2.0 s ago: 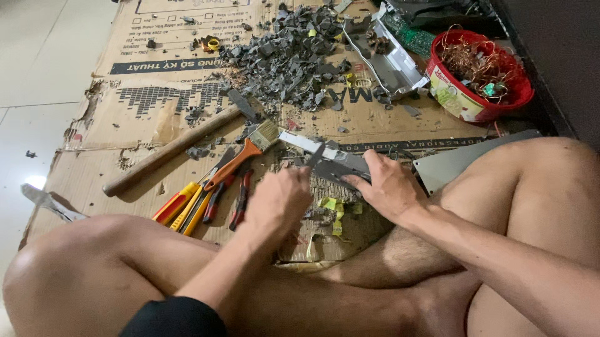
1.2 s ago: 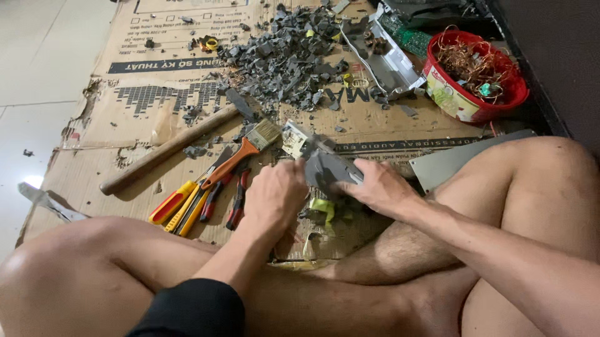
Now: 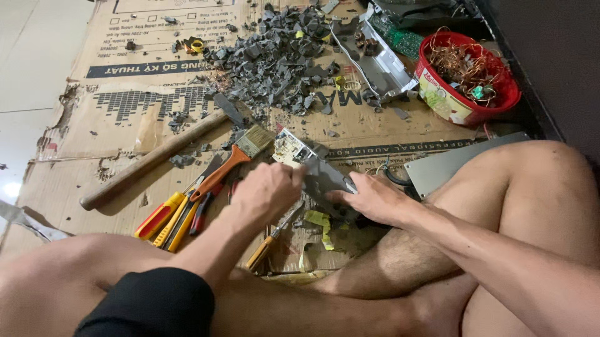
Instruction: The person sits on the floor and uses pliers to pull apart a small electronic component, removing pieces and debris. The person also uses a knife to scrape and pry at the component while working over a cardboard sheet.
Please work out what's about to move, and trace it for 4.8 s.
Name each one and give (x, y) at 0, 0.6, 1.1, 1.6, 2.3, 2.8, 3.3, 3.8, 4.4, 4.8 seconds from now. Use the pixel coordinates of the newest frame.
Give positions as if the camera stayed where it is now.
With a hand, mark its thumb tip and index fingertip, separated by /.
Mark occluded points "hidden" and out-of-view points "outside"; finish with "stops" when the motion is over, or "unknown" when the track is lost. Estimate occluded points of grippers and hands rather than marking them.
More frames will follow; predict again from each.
gray and white electronic component: (319, 171) (317, 172) (328, 175) (326, 173) (329, 171) (318, 169) (325, 174) (320, 174) (319, 177) (306, 172)
yellow-handled knife: (284, 190) (284, 183) (284, 176) (293, 185) (288, 201) (298, 213) (293, 200) (288, 198) (257, 172) (220, 180)
left hand: (300, 169)/(292, 200) (327, 208)/(307, 221) (305, 160)/(300, 182) (311, 169)/(310, 196) (310, 166)/(312, 201) (319, 173)/(327, 202) (314, 186)/(308, 210) (295, 186)/(290, 205) (280, 164)/(273, 183) (244, 192)/(238, 189)
right hand: (326, 190)/(348, 200) (322, 209)/(356, 200) (331, 211)/(355, 197) (349, 195)/(359, 180) (338, 193)/(363, 175) (338, 203)/(358, 182) (337, 197)/(356, 181) (332, 202)/(352, 184) (342, 203)/(360, 180) (315, 181)/(331, 182)

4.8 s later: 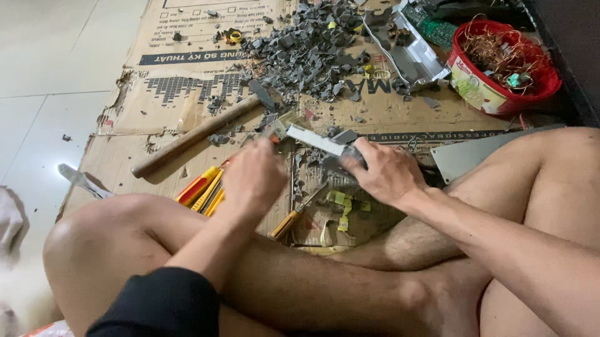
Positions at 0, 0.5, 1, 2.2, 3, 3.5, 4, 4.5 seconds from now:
gray and white electronic component: (333, 150) (334, 156) (339, 160) (341, 158) (341, 155) (336, 157) (340, 162) (342, 158)
yellow-handled knife: (253, 154) (252, 184) stops
small screwdriver with amber handle: (297, 212) hidden hidden hidden hidden (333, 190) (333, 189) hidden
left hand: (275, 164)/(269, 163) (299, 206)/(290, 200) (325, 197)/(330, 199) (358, 187)/(362, 186) (349, 185)/(351, 182) (343, 194)/(351, 185) (335, 192)/(344, 184) (348, 185)/(356, 189)
right hand: (341, 157)/(357, 161) (336, 178)/(357, 164) (354, 183)/(368, 175) (355, 181)/(367, 174) (355, 168)/(354, 158) (352, 162)/(362, 165) (348, 176)/(365, 162) (360, 183)/(372, 179)

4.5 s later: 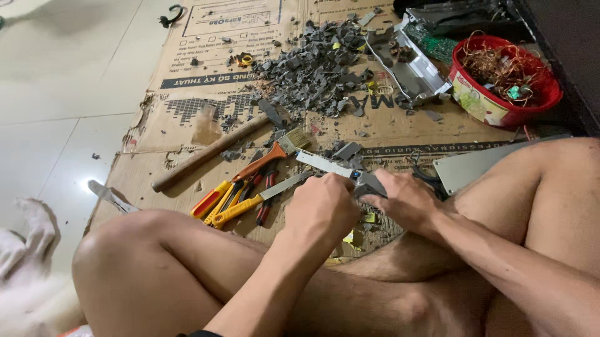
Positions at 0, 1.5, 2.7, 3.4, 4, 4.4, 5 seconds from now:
gray and white electronic component: (345, 173) (343, 172) (341, 177) (342, 171) (347, 170) (346, 163) (360, 163)
small screwdriver with amber handle: hidden (344, 202) (334, 199) hidden hidden hidden (290, 222)
left hand: (347, 199)/(356, 202) (351, 203)/(353, 195) (335, 203)/(342, 201) (332, 205)/(337, 195) (343, 201)/(347, 195) (351, 197)/(342, 187) (278, 194)/(278, 187)
right hand: (362, 196)/(374, 193) (363, 179)/(370, 178) (357, 198)/(369, 183) (361, 198)/(367, 192) (364, 197)/(372, 188) (367, 192)/(379, 188) (369, 195)/(384, 185)

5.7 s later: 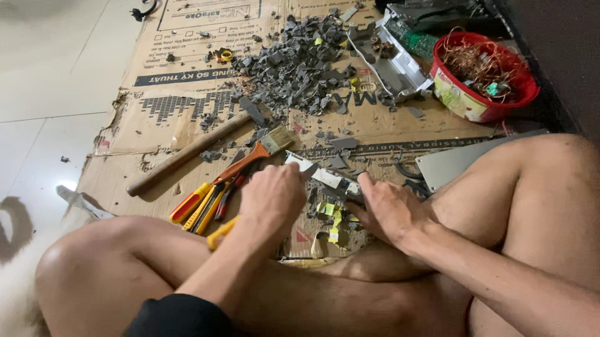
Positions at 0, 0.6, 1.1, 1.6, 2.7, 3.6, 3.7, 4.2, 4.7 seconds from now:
yellow-handled knife: (263, 205) (294, 213) (284, 210) (280, 207) (276, 213) (286, 217) (289, 217) (283, 209) (283, 213)
left hand: (301, 184)/(295, 189) (323, 186)/(313, 194) (314, 185)/(307, 193) (313, 189)/(303, 195) (318, 188)/(302, 204) (319, 193)/(313, 210) (325, 197)/(314, 211) (316, 196)/(306, 204) (320, 199)/(308, 208)
right hand: (350, 213)/(363, 202) (352, 213)/(367, 204) (350, 210)/(367, 198) (350, 206)/(363, 197) (361, 211)/(372, 197) (360, 207)/(371, 197) (358, 200)/(374, 199) (348, 209)/(364, 195) (352, 206)/(366, 196)

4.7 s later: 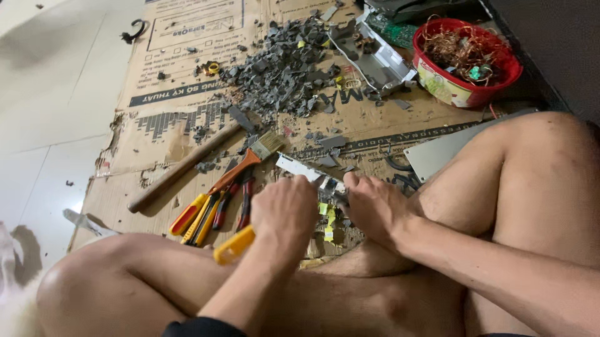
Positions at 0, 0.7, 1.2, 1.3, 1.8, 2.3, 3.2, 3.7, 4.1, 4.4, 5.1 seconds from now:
gray and white electronic component: (320, 180) (320, 179) (319, 179) (319, 180) (322, 188) (321, 187) (316, 188) (317, 191) (328, 191) (322, 189) (318, 189)
yellow-handled knife: (270, 217) (250, 204) (257, 201) (259, 203) (237, 204) (248, 213) (238, 204) (245, 202) (250, 201) (250, 213) (259, 224)
left hand: (307, 200)/(298, 210) (287, 171)/(278, 185) (291, 176)/(288, 190) (300, 173)/(294, 189) (273, 180)/(268, 191) (278, 186)/(276, 200) (276, 181)/(269, 198) (287, 191)/(269, 198) (283, 175)/(276, 188) (284, 184)/(273, 193) (295, 195)/(285, 205)
right hand: (344, 204)/(357, 192) (352, 205)/(361, 192) (350, 212)/(360, 194) (350, 212)/(358, 194) (360, 216)/(362, 199) (357, 211)/(366, 198) (349, 218)/(357, 196) (333, 222)/(364, 198) (331, 216)/(360, 192) (345, 220)/(368, 204) (334, 220)/(360, 192)

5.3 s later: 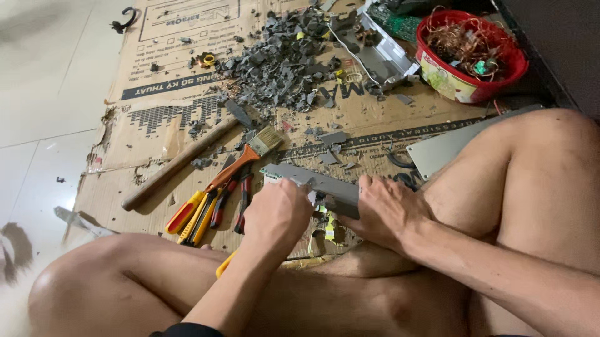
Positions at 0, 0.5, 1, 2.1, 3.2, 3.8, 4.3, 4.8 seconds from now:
gray and white electronic component: (321, 186) (318, 187) (317, 189) (318, 186) (321, 175) (321, 171) (320, 168) (312, 172)
yellow-handled knife: (265, 227) (247, 219) (261, 209) (258, 207) (239, 205) (255, 204) (256, 207) (223, 208)
left hand: (299, 199)/(290, 208) (286, 195)/(276, 206) (295, 189)/(283, 203) (293, 185)/(285, 197) (274, 181)/(272, 194) (284, 184)/(283, 190) (289, 192)/(292, 196) (244, 194)/(243, 194)
right hand: (350, 215)/(369, 194) (337, 216)/(365, 193) (332, 216)/(364, 189) (336, 214)/(362, 191) (338, 199)/(357, 195) (338, 198)/(360, 184) (340, 189)/(355, 185) (319, 184)/(344, 161)

